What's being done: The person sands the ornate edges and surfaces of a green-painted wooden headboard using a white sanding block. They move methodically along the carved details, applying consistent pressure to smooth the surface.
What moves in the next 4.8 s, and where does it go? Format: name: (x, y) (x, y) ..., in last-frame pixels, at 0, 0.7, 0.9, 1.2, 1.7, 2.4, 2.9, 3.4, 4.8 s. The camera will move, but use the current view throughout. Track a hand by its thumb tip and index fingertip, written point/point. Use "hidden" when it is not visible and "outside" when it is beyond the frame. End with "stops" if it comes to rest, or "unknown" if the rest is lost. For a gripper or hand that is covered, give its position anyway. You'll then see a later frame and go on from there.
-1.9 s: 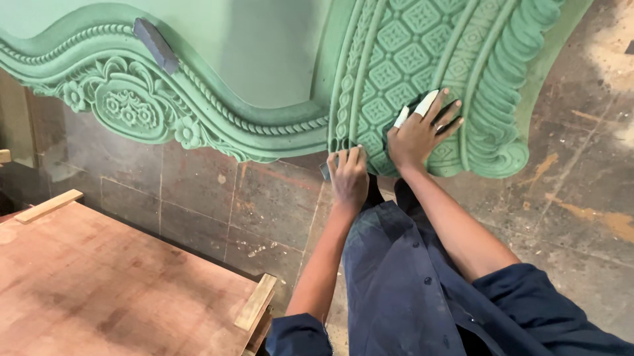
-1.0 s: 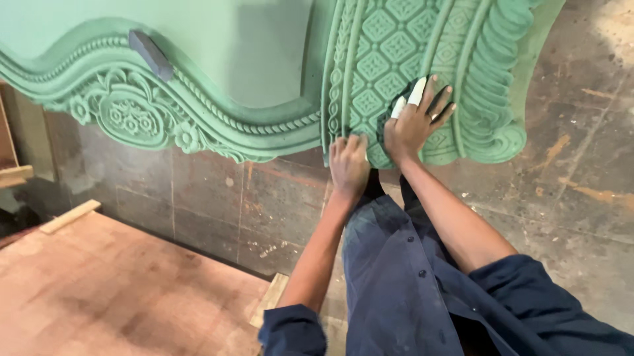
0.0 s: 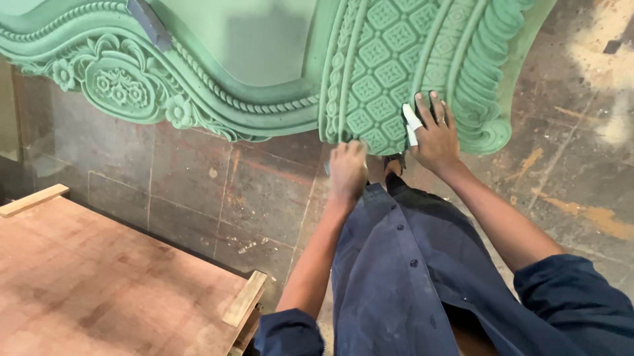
small dark grey sandpaper piece: (339, 158) (346, 158) (351, 160) (348, 160) (355, 153) (351, 144) (341, 183) (357, 170) (375, 151)
left hand: (363, 158)/(367, 143) (370, 162)/(374, 144) (369, 162)/(372, 144) (367, 164)/(369, 143) (379, 161)/(380, 138) (370, 154)/(374, 134) (363, 189)/(372, 170) (377, 182)/(383, 162) (391, 169)/(398, 145)
right hand: (413, 132)/(405, 105) (410, 130)/(404, 107) (409, 131)/(403, 108) (411, 132)/(404, 109) (414, 133)/(407, 109) (409, 134)/(402, 110) (409, 134)/(402, 110) (409, 140)/(404, 114) (421, 119)/(432, 92)

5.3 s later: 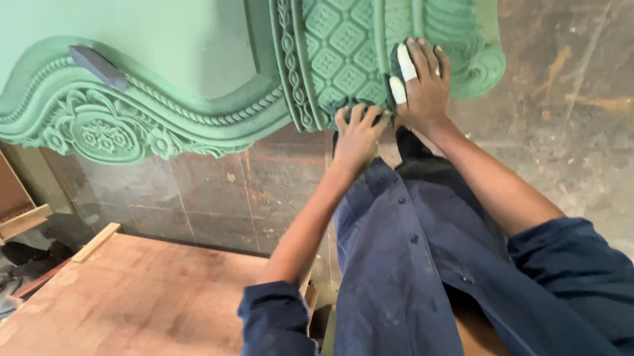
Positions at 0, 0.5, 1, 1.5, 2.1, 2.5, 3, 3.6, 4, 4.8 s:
small dark grey sandpaper piece: (355, 114) (357, 109) (349, 83) (355, 83) (331, 66) (327, 25) (343, 1) (345, 27) outside outside
folded dark grey sandpaper piece: (399, 69) (404, 70) (406, 76) (403, 77) (404, 78) (394, 50) (407, 14) (407, 25) (404, 25) (392, 34)
left hand: (368, 124)/(381, 104) (370, 121)/(381, 99) (366, 103)/(378, 80) (366, 100)/(377, 74) (351, 88)/(361, 64) (346, 58)/(356, 27) (362, 34)/(367, 9) (365, 30)/(384, 3) outside (324, 7)/outside
right hand: (390, 75)/(400, 40) (394, 79)/(401, 50) (395, 87)/(403, 59) (396, 85)/(403, 57) (398, 85)/(403, 59) (396, 71)/(393, 33) (414, 32)/outside (411, 40)/(411, 3) (404, 44)/(407, 7) (393, 49)/(391, 15)

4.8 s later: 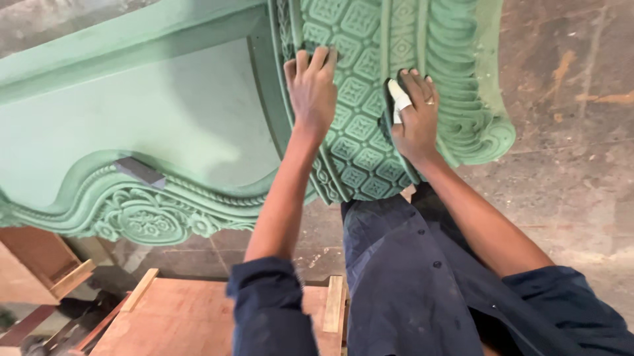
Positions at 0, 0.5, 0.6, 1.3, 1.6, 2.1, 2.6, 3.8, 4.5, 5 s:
small dark grey sandpaper piece: (311, 52) (317, 64) (317, 39) (313, 80) (313, 69) (324, 40) hidden (301, 24) (307, 22) (338, 14)
folded dark grey sandpaper piece: (396, 99) (395, 99) (394, 99) (392, 104) (389, 102) (386, 97) (390, 94) (389, 106) (386, 98) (383, 96)
left hand: (329, 84)/(338, 59) (331, 85)/(343, 54) (330, 71)/(340, 38) (319, 82)/(321, 61) (322, 73)/(327, 52) (343, 63)/(347, 50) (353, 62)/(359, 46) (314, 50)/(341, 36) (314, 41)/(340, 20) (340, 38)/(365, 16)
right hand: (399, 111)/(393, 83) (388, 113)/(391, 82) (388, 113)/(390, 84) (389, 118)/(388, 87) (390, 117)/(387, 85) (383, 119)/(384, 86) (389, 122)/(385, 86) (390, 135)/(389, 98) (386, 126)/(388, 95) (384, 123)/(386, 90)

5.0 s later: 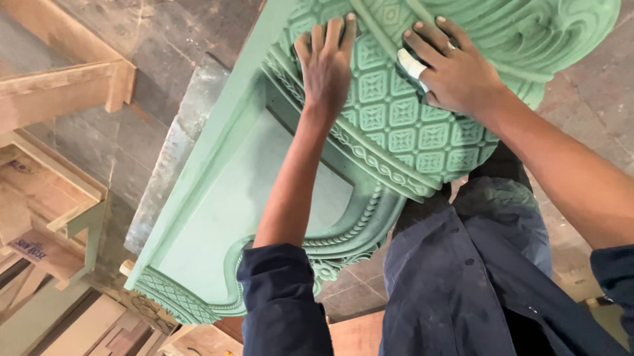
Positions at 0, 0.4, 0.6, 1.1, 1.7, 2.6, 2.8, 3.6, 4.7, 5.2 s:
small dark grey sandpaper piece: (322, 36) (331, 106) (331, 29) (348, 118) (355, 134) (391, 141) (385, 176) (399, 161) (375, 92) hidden
folded dark grey sandpaper piece: (412, 67) (407, 64) (409, 62) (405, 63) (405, 63) (416, 67) (418, 69) hidden hidden outside
left hand: (337, 51)/(345, 17) (338, 125)/(355, 103) (342, 56)/(354, 22) (358, 136)/(368, 111) (365, 152)/(377, 131) (407, 157)/(413, 130) (403, 187)/(409, 163) (400, 160)/(397, 149) (397, 81)/(369, 84) (382, 90)/(356, 92)

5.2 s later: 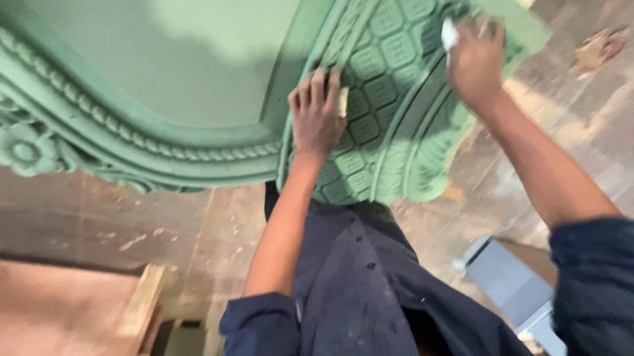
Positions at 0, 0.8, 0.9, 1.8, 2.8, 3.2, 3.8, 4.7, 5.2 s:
folded dark grey sandpaper piece: (458, 25) hidden hidden (429, 76) (412, 111) (379, 114) (399, 124) hidden hidden
left hand: (340, 94)/(334, 68) (361, 80)/(343, 57) (363, 81)/(343, 58) (362, 74)/(345, 51) (334, 137)/(319, 123) (337, 139)/(321, 119) (333, 134)/(321, 114) (302, 175)/(285, 169) (295, 184)/(279, 174)
right hand: (460, 51)/(452, 32) (426, 19)/(428, 15) (440, 64)/(439, 59) (422, 92)/(409, 78) (410, 126)/(407, 126) (377, 127)/(369, 119) (398, 140)/(389, 136) (375, 163)/(359, 156) (351, 158)/(333, 154)

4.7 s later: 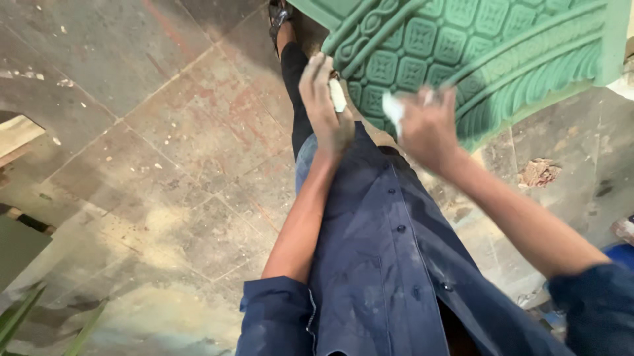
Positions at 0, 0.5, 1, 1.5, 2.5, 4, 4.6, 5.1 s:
folded dark grey sandpaper piece: hidden hidden hidden (426, 122) (441, 59) (380, 109) (350, 141) (386, 157)
left hand: (332, 83)/(325, 60) (312, 94)/(306, 70) (355, 92)/(354, 71) (377, 110)/(394, 76) (389, 51)/(425, 32) (403, 82)/(441, 73) (375, 97)/(411, 97) (334, 107)/(375, 120)
right hand: (403, 121)/(393, 106) (395, 95)/(381, 79) (390, 140)/(389, 130) (440, 113)/(455, 101) (417, 69)/(464, 51) (352, 103)/(385, 97) (318, 147)/(342, 120) (363, 151)/(395, 144)

